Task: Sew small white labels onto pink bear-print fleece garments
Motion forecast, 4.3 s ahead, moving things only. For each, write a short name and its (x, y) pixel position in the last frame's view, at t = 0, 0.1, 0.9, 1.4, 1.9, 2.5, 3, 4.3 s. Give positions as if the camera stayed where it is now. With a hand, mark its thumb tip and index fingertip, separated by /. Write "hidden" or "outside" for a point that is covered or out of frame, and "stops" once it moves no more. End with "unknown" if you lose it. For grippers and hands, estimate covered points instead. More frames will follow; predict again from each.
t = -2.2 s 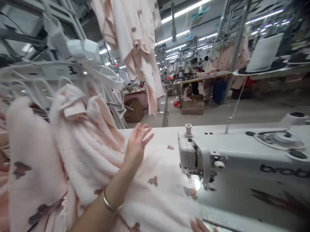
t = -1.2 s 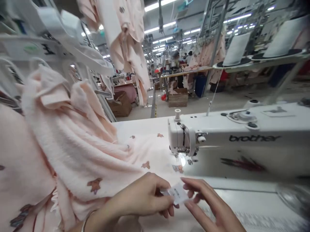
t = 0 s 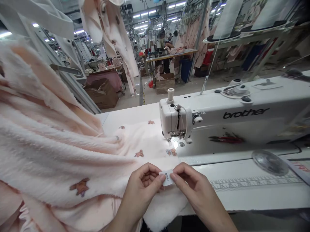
pink bear-print fleece garment: (87, 161) (87, 161) (110, 166) stops
small white label: (167, 178) (169, 177) (172, 154) stops
left hand: (168, 176)/(163, 179) (166, 171)/(162, 175) (171, 152)/(168, 154) (170, 153)/(169, 157) (169, 151)/(169, 155) (170, 151)/(168, 155) (171, 151)/(169, 154) (169, 165)/(174, 154)
right hand: (172, 172)/(174, 184) (176, 171)/(175, 179) (180, 165)/(178, 160) (179, 167)/(176, 157) stops

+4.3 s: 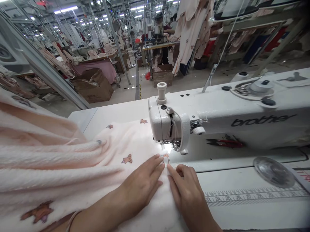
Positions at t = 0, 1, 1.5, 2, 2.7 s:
pink bear-print fleece garment: (93, 174) (93, 173) (93, 167) (95, 162) (95, 162)
small white label: (164, 161) (164, 161) (163, 156) (161, 150) (161, 149)
left hand: (159, 177)/(165, 163) (156, 183)/(166, 167) (155, 177)/(164, 163) (154, 171)/(163, 156) (154, 167)/(163, 155)

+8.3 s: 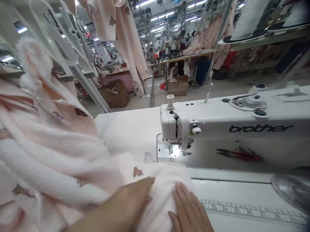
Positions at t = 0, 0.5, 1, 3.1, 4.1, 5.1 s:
pink bear-print fleece garment: (82, 171) (94, 154) (90, 155) (76, 155) (107, 158) (113, 162)
small white label: hidden hidden hidden (166, 180) (165, 160) (175, 167)
left hand: (160, 192)/(161, 173) (151, 140)/(153, 136) (149, 141)/(154, 133) (161, 187)/(158, 185) (164, 157)/(163, 160) (173, 163)/(172, 167)
right hand: (172, 211)/(173, 191) (187, 161)/(179, 153) (175, 172)/(170, 162) (178, 192)/(175, 178) (179, 189)/(180, 195) (179, 183)/(178, 172)

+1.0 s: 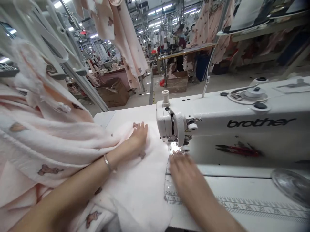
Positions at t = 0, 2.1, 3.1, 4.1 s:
pink bear-print fleece garment: (87, 155) (69, 155) (103, 157) (110, 160)
small white label: hidden (162, 178) (162, 158) (172, 164)
left hand: (147, 139)/(152, 131) (157, 185)/(153, 183) (162, 154)/(161, 158) (171, 160)/(169, 164)
right hand: (173, 169)/(168, 159) (174, 190)/(171, 176) (176, 186)/(178, 192) (177, 180)/(176, 169)

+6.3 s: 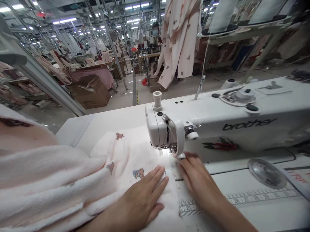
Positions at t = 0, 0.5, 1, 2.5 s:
pink bear-print fleece garment: (87, 184) (85, 176) (85, 176) (72, 174)
small white label: (165, 173) (160, 159) (159, 155) hidden
left hand: (160, 204)/(169, 180) (156, 188)/(162, 164) (153, 183)/(160, 160) (150, 171)/(155, 152)
right hand: (180, 167)/(171, 162) (178, 174)/(164, 160) (175, 172)/(162, 158) (154, 182)/(153, 167)

